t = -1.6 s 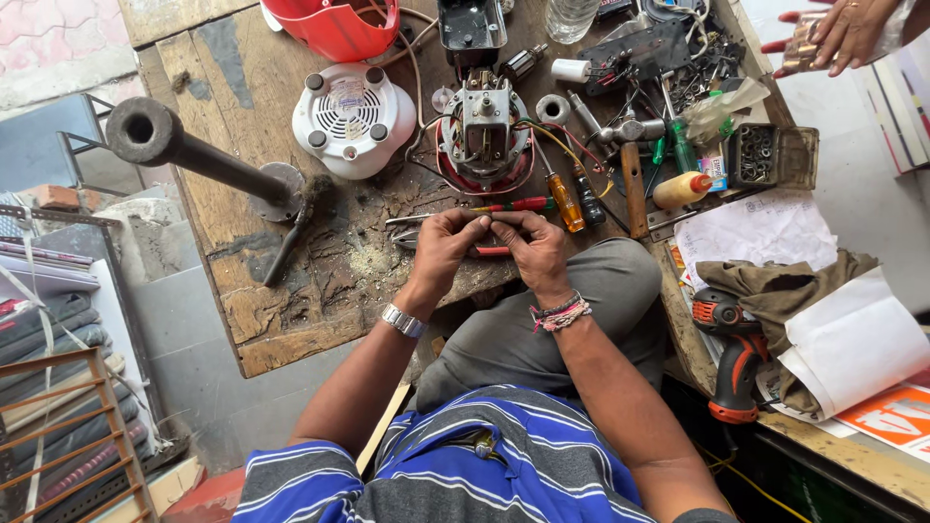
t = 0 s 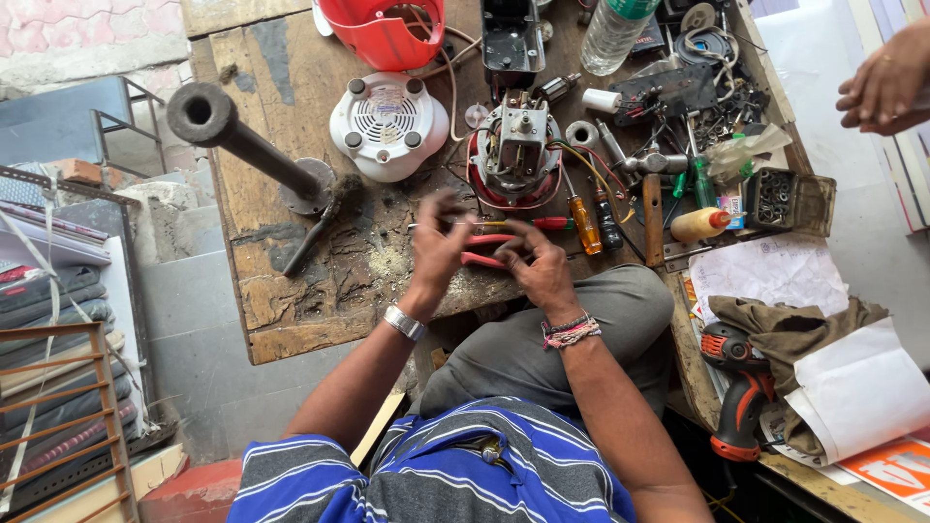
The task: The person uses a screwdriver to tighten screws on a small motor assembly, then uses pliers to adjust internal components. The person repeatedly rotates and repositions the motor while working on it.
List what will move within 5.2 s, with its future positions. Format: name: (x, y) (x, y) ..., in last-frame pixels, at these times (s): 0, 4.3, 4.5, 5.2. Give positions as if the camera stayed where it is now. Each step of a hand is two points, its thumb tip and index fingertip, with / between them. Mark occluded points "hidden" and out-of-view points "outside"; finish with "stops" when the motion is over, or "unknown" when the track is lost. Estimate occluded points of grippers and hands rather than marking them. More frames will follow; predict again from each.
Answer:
left hand: (467, 217)/(460, 200) outside outside (490, 211)/(479, 182)
right hand: (500, 251)/(510, 225) (512, 239)/(512, 231) (513, 239)/(512, 231) (584, 182)/(603, 158)

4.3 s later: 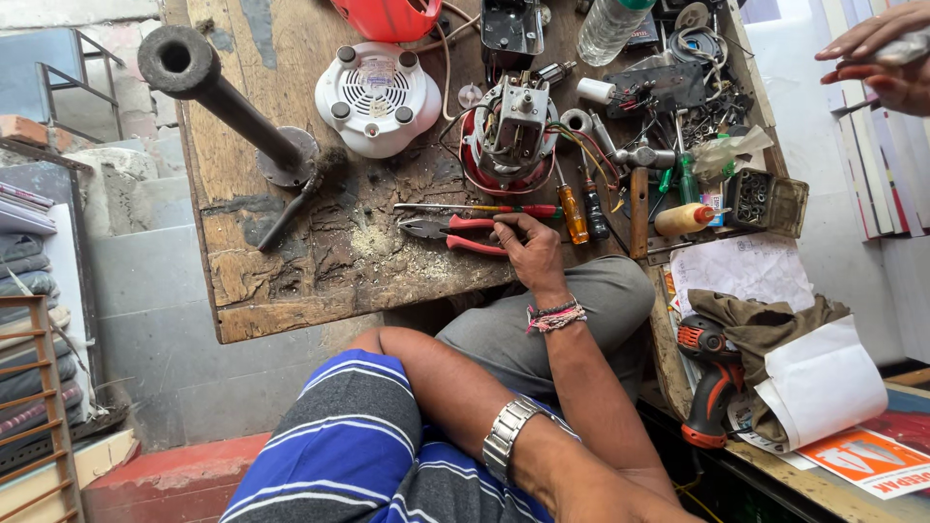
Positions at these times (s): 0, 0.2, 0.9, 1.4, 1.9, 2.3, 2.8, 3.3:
small metal motor assembly with wires: (514, 126) (514, 126) (514, 126) (511, 126) (521, 113) (514, 54) (524, 90) (517, 104)
ball-peen hammer with wooden handle: (639, 196) (639, 196) (639, 196) (638, 190) (674, 179) (736, 240) (595, 180) (593, 178)
left hand: outside outside (478, 195)/(469, 164) (502, 177)/(471, 51) (534, 156)/(492, 24) (522, 90)/(487, 12) (543, 130)/(503, 39) (528, 132)/(488, 53)
right hand: (497, 226)/(497, 218) (498, 226)/(497, 218) (571, 173)/(592, 150) (626, 181)/(651, 148) (663, 182)/(714, 148) (704, 243)/(718, 223) (574, 202)/(599, 170) (578, 201)/(601, 168)

